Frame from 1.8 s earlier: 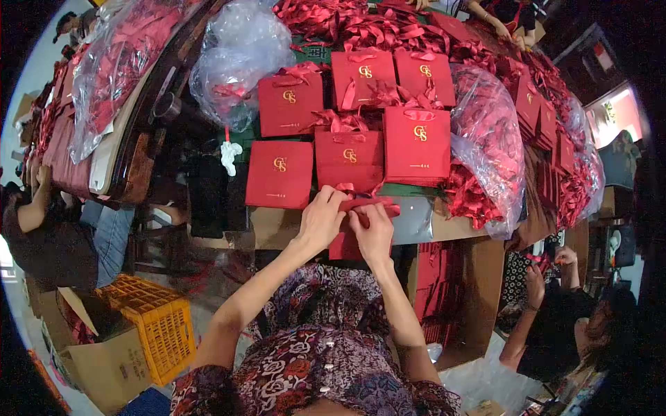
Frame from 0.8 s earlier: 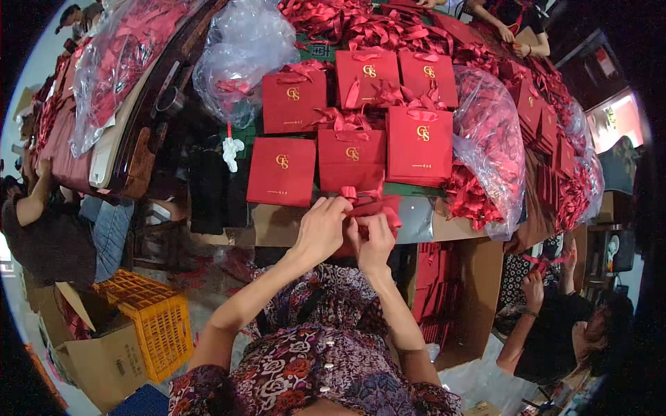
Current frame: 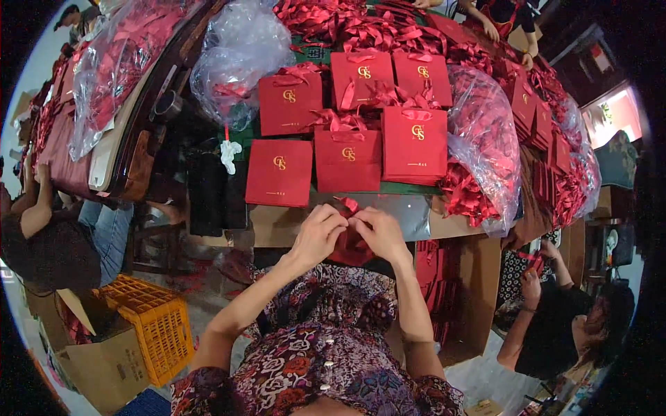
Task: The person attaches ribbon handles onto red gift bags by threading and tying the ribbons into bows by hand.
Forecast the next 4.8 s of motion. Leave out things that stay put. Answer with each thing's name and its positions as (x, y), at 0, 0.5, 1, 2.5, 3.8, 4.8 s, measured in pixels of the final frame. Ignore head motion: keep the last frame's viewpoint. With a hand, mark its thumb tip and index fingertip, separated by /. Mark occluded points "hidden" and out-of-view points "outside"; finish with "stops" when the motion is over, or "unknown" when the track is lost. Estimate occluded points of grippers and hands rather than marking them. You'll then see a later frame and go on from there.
red gift bag with gold logo: (350, 242) (352, 242) (344, 249) (349, 249) (341, 268) (349, 170)
red satin ribbon: (351, 229) (352, 228) (355, 238) (355, 236) (362, 223) (348, 134)
left hand: (342, 228)/(344, 224) (340, 228)/(342, 225) (341, 208)/(335, 203) (351, 216)/(348, 210) (341, 264)/(331, 231) (339, 163)/(316, 141)
right hand: (353, 222)/(354, 221) (354, 200)/(354, 199) (357, 203)/(367, 202) (360, 211)/(360, 206) (380, 186)/(375, 189) (354, 209)/(357, 185)

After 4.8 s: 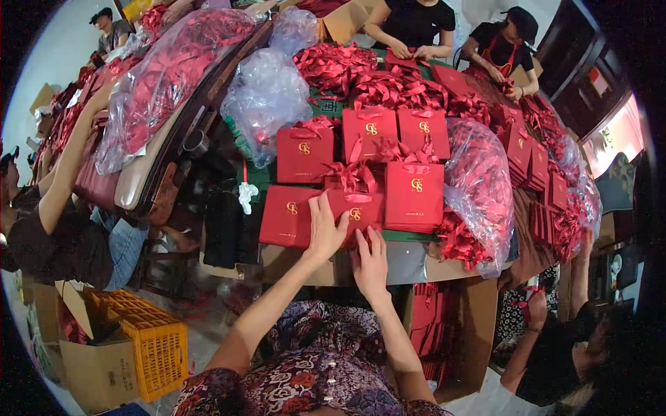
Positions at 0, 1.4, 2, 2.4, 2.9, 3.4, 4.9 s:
red gift bag with gold logo: (290, 215) (307, 270) (328, 278) (332, 285) (333, 286) (328, 287) (333, 281)
red satin ribbon: hidden hidden (408, 245) (400, 248) (396, 244) (354, 291) (347, 269)
left hand: (346, 212)/(326, 190) (291, 246)/(289, 243) (335, 262)/(333, 257) (340, 273)/(353, 267) (340, 276)/(345, 261) (337, 275)/(338, 263) (338, 272)/(341, 268)
right hand: (357, 254)/(361, 232) (438, 260)/(450, 261) (369, 277)/(373, 275) (349, 282)/(351, 277) (354, 278)/(359, 274) (344, 288)/(351, 286) (349, 271)/(358, 269)

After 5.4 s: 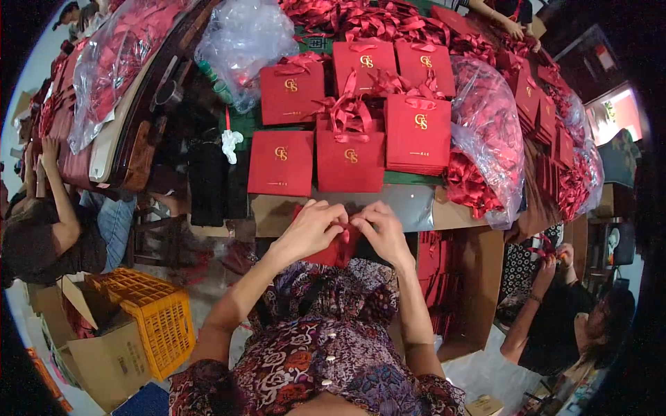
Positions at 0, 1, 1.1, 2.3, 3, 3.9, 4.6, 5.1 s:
red gift bag with gold logo: (329, 237) (337, 225) (338, 223) (369, 212) (365, 214) (368, 216) (372, 220) (365, 224)
red satin ribbon: (347, 232) (357, 216) (359, 218) (341, 219) (367, 203) (367, 197) (364, 196) (358, 225)
left hand: (339, 230)/(341, 222) (348, 217)/(344, 205) (351, 220)/(343, 206) (301, 236)/(303, 227) (342, 215)/(341, 208) (350, 206)/(350, 185) (344, 211)/(344, 201) (338, 213)/(338, 205)
right hand: (357, 222)/(357, 219) (364, 211)/(365, 209) (367, 208)/(367, 207) (400, 188)/(410, 178) (358, 216)/(362, 208) (363, 206)/(368, 202) (356, 214)/(364, 213) (368, 229)/(365, 217)

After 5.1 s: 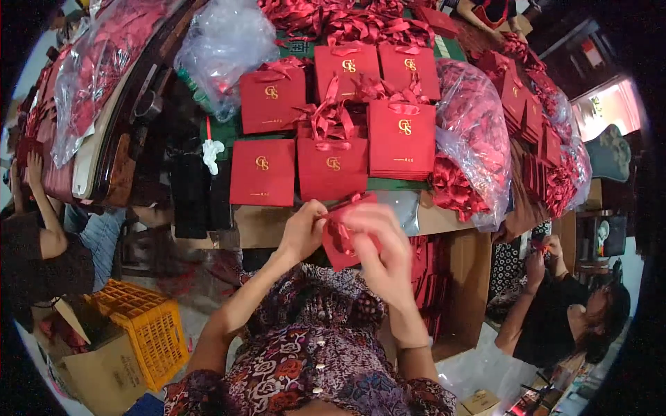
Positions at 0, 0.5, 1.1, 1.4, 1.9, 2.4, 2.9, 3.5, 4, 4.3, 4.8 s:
red gift bag with gold logo: (350, 231) (354, 234) (336, 242) (332, 245) (334, 247) (328, 253) (328, 255) (334, 251) (326, 235) (316, 244) (308, 250)
red satin ribbon: (342, 232) (350, 230) (335, 244) (329, 247) (334, 247) (335, 249) (334, 250) (339, 243) (346, 229) (354, 213) (348, 210)
left hand: (321, 220)/(321, 213) (324, 220)/(325, 209) (330, 222)/(324, 211) (329, 231)/(326, 225) (330, 231)/(326, 226) (325, 215)/(317, 211) (331, 214)/(324, 212) (331, 222)/(330, 212) (311, 246)/(301, 223) (306, 255)/(299, 233) (297, 260)/(293, 240)

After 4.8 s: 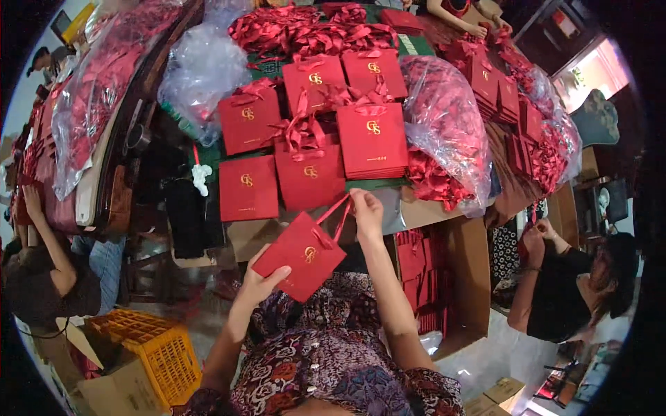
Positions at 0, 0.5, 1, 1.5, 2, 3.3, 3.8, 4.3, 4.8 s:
red gift bag with gold logo: (300, 257) (295, 246) (310, 246) (318, 248) (317, 248) (316, 242) (314, 246) (312, 244) (315, 240)
red satin ribbon: (335, 216) (305, 201) (328, 203) (332, 202) (323, 201) (323, 203) (328, 204) (327, 203) (322, 193)
red satin ribbon: hidden hidden hidden (388, 209) (364, 218) (362, 214) (364, 213) (342, 234) (365, 216)
left hand: (289, 267)/(284, 248) (292, 269)/(293, 248) (324, 280)/(327, 248) (323, 242)/(327, 222) (320, 238)/(319, 225) (314, 241)/(317, 234) (317, 243)/(322, 238) (324, 244)/(322, 239) (322, 224)/(317, 219)
right hand: (354, 189)/(350, 188) (405, 202)/(408, 191) (411, 197)/(416, 191) (364, 229)/(367, 227) (331, 243)/(334, 241) (326, 242)/(337, 231) (332, 233)/(333, 231) (333, 215)/(334, 214) (348, 241)/(351, 234)

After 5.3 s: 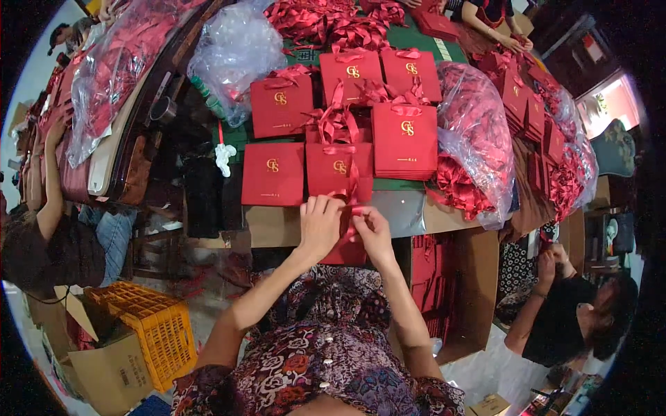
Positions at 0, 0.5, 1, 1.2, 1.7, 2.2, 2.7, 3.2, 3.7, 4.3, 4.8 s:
red gift bag with gold logo: (337, 233) (352, 232) (358, 232) (358, 231) (360, 231) (366, 232) (361, 231) (341, 243) stops
red satin ribbon: (352, 180) (350, 183) (355, 185) (355, 185) (357, 186) (363, 189) (365, 192) (359, 198) (352, 201) (352, 203) (353, 207)
red satin ribbon: (355, 220) (358, 212) (370, 214) (370, 214) (368, 216) (369, 215) (380, 216) (347, 223) (346, 229) (355, 239) (354, 240)
left hand: (338, 214)/(341, 206) (331, 235)/(331, 228) (332, 227)/(334, 221) (334, 228)/(335, 218) (334, 222)/(331, 217) (340, 221)/(341, 212) (339, 221)/(342, 216) (336, 224)/(335, 220) (336, 229)/(334, 226) (339, 222)/(330, 213) (341, 216)/(336, 212)
right hand: (355, 216)/(353, 213) (375, 201)/(374, 197) (341, 234)/(347, 217) (340, 235)/(346, 218) (342, 233)/(344, 225) (352, 224)/(359, 224) (347, 222)/(355, 222) (349, 222)/(351, 217) (344, 218)/(343, 217) (366, 202)/(369, 203) (361, 212)/(367, 211)

